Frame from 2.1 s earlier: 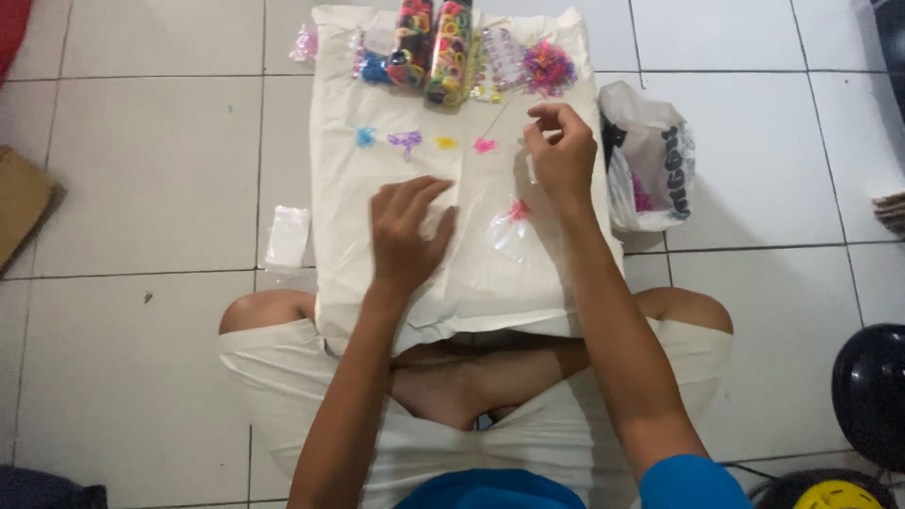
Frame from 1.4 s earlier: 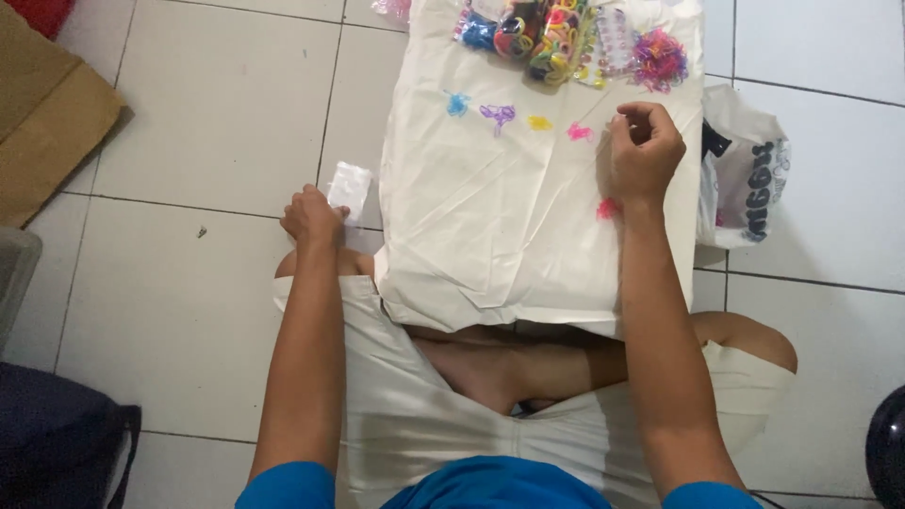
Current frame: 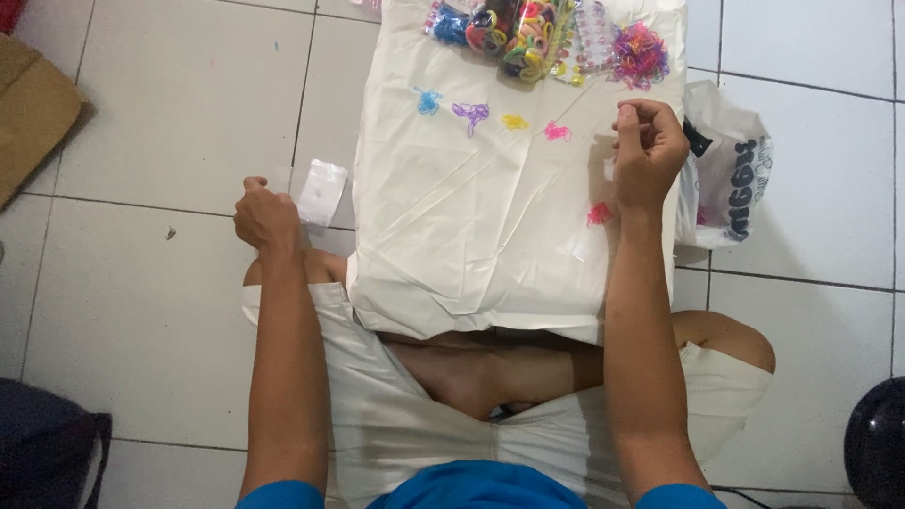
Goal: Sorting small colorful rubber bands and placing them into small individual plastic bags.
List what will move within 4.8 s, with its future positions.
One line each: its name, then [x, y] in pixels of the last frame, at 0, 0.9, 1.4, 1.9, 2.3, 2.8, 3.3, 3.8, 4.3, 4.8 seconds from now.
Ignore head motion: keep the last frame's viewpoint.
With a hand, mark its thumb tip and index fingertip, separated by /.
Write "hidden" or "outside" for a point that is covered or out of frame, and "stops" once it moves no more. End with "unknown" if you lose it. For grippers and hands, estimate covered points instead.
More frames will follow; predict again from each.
small clear plastic bag: [277, 187] [280, 186] [277, 181] [251, 174] [310, 155] [408, 122] [555, 73] [557, 113] stops
left hand: [277, 199]/[261, 187] [284, 183]/[273, 180] [284, 167]/[271, 164] [232, 161]/[246, 163] [199, 142]/[224, 134] [387, 133]/[396, 140] [554, 80]/[544, 58] [548, 106]/[542, 80] [552, 115]/[549, 82] [557, 114]/[553, 90]
right hand: [627, 106]/[621, 106] [620, 108]/[614, 107] [614, 108]/[611, 111] [619, 110]/[615, 112] [623, 102]/[623, 99] [569, 136]/[576, 122] [599, 75]/[608, 71] [559, 88]/[564, 74] [556, 101]/[570, 81] [552, 106]/[568, 100]

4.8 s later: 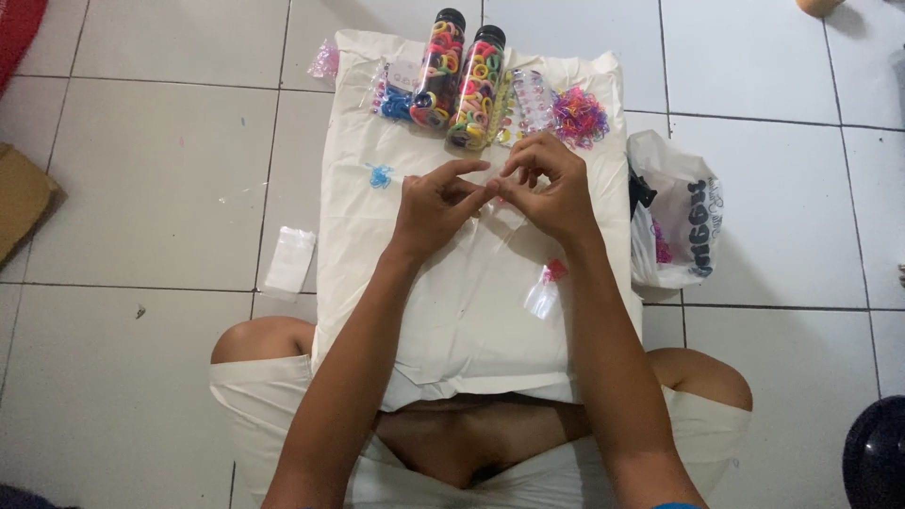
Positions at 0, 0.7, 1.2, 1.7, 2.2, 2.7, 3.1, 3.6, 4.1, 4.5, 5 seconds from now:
small clear plastic bag: [493, 188] [492, 176] [479, 174] [477, 171] [477, 176] [499, 180] [483, 157] [477, 156] [477, 156] [476, 159] [470, 162]
bunch of pink rubber bands: [502, 199] [502, 199] [502, 199] [502, 199] [502, 199] [502, 199] [502, 199] [516, 192] [522, 184] [526, 177] [526, 174]
left hand: [492, 188]/[486, 166] [491, 187]/[482, 156] [458, 159]/[461, 161] [457, 158]/[463, 166] [459, 161]/[462, 172] [498, 197]/[508, 154] [483, 183]/[474, 148] [489, 181]/[465, 148] [492, 186]/[465, 148] [494, 187]/[470, 151] [513, 210]/[460, 166]
right hand: [487, 181]/[502, 174] [508, 163]/[508, 175] [530, 154]/[517, 176] [535, 145]/[516, 161] [533, 157]/[498, 162] [515, 179]/[486, 182] [532, 168]/[525, 146] [502, 195]/[506, 182] [514, 202]/[510, 196] [527, 179]/[524, 166] [526, 180]/[530, 164]

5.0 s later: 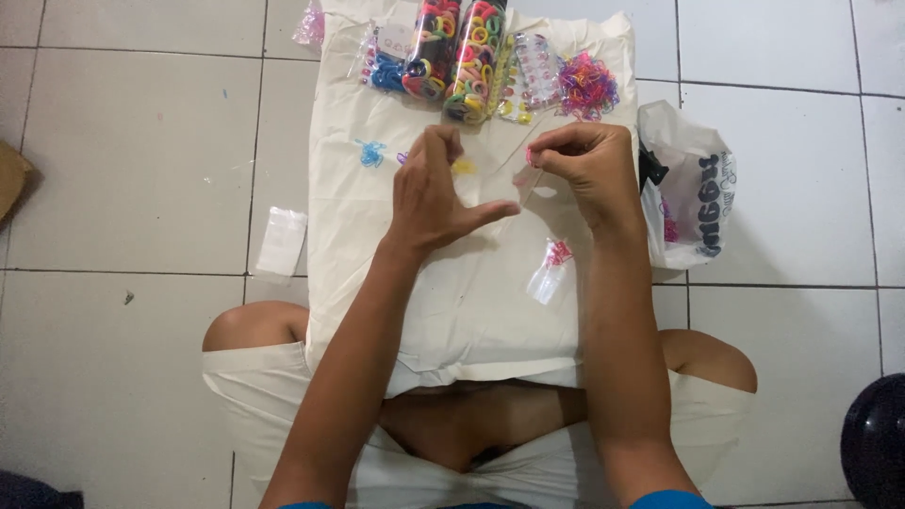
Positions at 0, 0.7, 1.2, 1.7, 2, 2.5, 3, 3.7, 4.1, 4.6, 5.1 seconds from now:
small clear plastic bag: [471, 143] [477, 149] [480, 151] [488, 164] [495, 170] [499, 179] [483, 159] [494, 177] stops
bunch of pink rubber bands: [530, 156] [521, 179] [526, 168] [531, 154] [525, 157] [506, 173] [489, 159] [499, 182] [495, 187] stops
left hand: [517, 195]/[460, 147] [480, 148]/[467, 137] [480, 149]/[471, 137] [485, 156]/[481, 142] [486, 162]/[488, 146] [495, 174]/[498, 149] [476, 146]/[473, 132] [488, 165]/[489, 148] stops
right hand: [531, 161]/[535, 145] [523, 197]/[521, 169] [522, 167]/[524, 163] [528, 153]/[530, 152] [526, 157]/[526, 155] [517, 162]/[515, 153] [557, 159]/[551, 146] [531, 166]/[530, 156] [527, 163]/[527, 155] [524, 163]/[519, 155] [519, 169]/[518, 158]

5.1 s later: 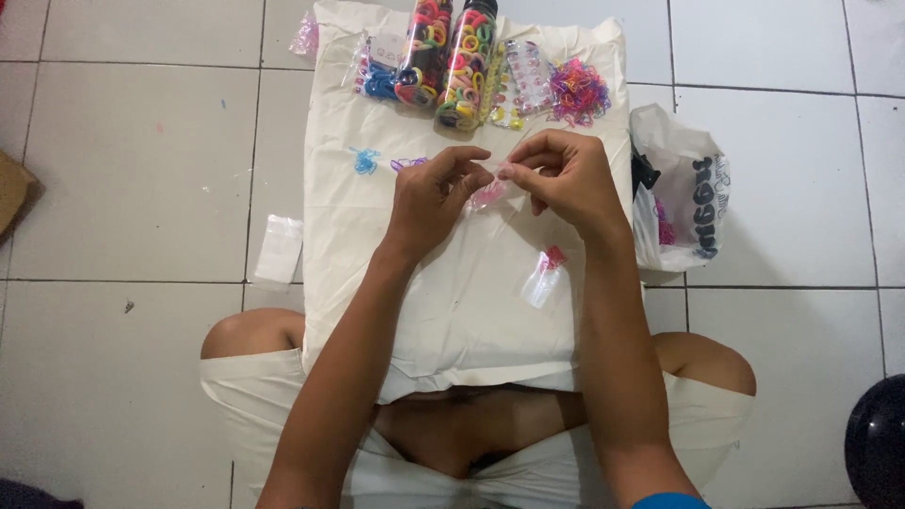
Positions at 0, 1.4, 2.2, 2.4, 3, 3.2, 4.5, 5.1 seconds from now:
small clear plastic bag: [489, 187] [508, 232] [508, 232] [508, 232] [508, 232] [508, 232] [508, 232] hidden
small clear plastic bag: [229, 181] [229, 181] [229, 181] [229, 181] [233, 197] [225, 196] [503, 184] [413, 226]
bunch of pink rubber bands: [488, 192] [509, 235] stops
left hand: [483, 169]/[487, 153] [368, 123]/[358, 111] [268, 288]/[251, 278] [273, 283]/[254, 277] [237, 215]/[215, 186] [223, 216]/[206, 204] [503, 198]/[493, 167] [405, 214]/[400, 211]
right hand: [513, 172]/[512, 161] [521, 155]/[521, 162] [507, 162]/[509, 161] [507, 166]/[510, 164] [509, 153]/[510, 145] [497, 157]/[497, 151] [495, 156]/[497, 167] [453, 196]/[445, 162]

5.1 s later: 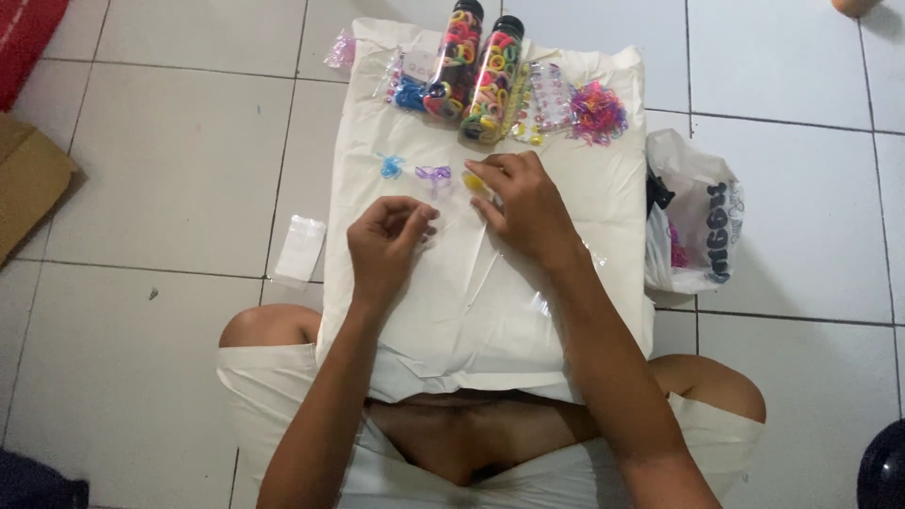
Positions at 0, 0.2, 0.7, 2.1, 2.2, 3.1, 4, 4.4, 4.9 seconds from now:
small clear plastic bag: [440, 215] [442, 213] [447, 216] [458, 215] [458, 217] [456, 222] [451, 221] [445, 207] [457, 221]
bunch of yellow rubber bands: [474, 181] [473, 182] [471, 186] [484, 211] [482, 212] [464, 221] [452, 222] [442, 215] [455, 228]
left hand: [428, 209]/[423, 207] [436, 211]/[430, 206] [447, 218]/[440, 215] [456, 232]/[452, 225] [457, 234]/[454, 226] [457, 223]/[453, 219] [459, 236]/[449, 197] [453, 222]/[439, 194] [463, 234]/[455, 214]
right hand: [474, 196]/[469, 163] [470, 190]/[461, 175] [474, 186]/[474, 184] [487, 216]/[485, 216] [485, 218]/[485, 218] [485, 220]/[469, 216] [493, 191]/[471, 181] [478, 237]/[482, 231] [476, 203]/[475, 198]

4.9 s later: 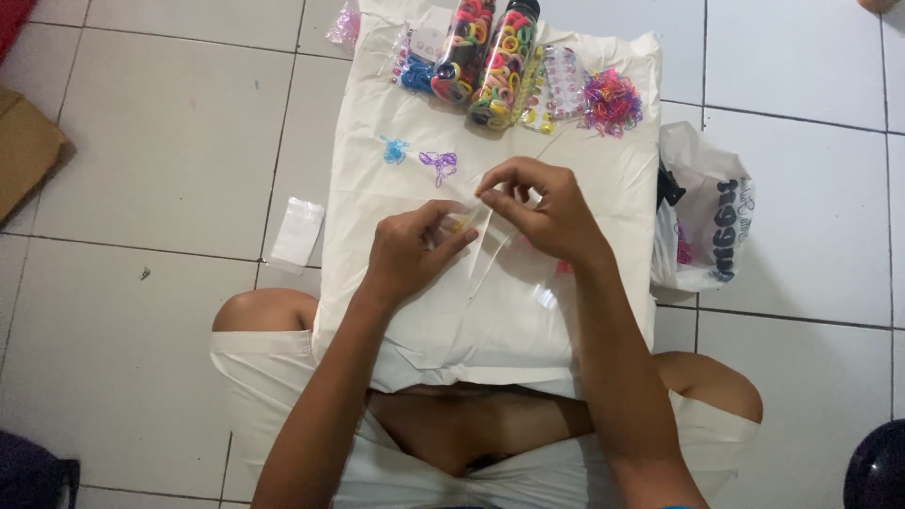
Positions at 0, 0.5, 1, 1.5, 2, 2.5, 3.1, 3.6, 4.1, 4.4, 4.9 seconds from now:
bunch of yellow rubber bands: [461, 222] [451, 228] [463, 226] hidden hidden hidden [462, 239] [462, 240] [461, 241] [458, 239] [452, 236]
left hand: [469, 229]/[461, 208] [470, 229]/[464, 220] [454, 216]/[458, 218] [461, 227]/[455, 223] [459, 225]/[454, 223] [459, 225]/[457, 223] [460, 226]/[455, 225] [460, 228]/[453, 225] [461, 228]/[453, 227] [461, 226]/[455, 224] [448, 211]/[453, 213]
right hand: [484, 198]/[482, 193] [476, 210]/[475, 208] [483, 203]/[481, 200] [484, 207]/[485, 201] [490, 209]/[485, 202] [488, 210]/[479, 204] [489, 217]/[479, 213] [489, 206]/[482, 210] [495, 196]/[485, 202] [483, 210]/[476, 211] [480, 200]/[471, 199]

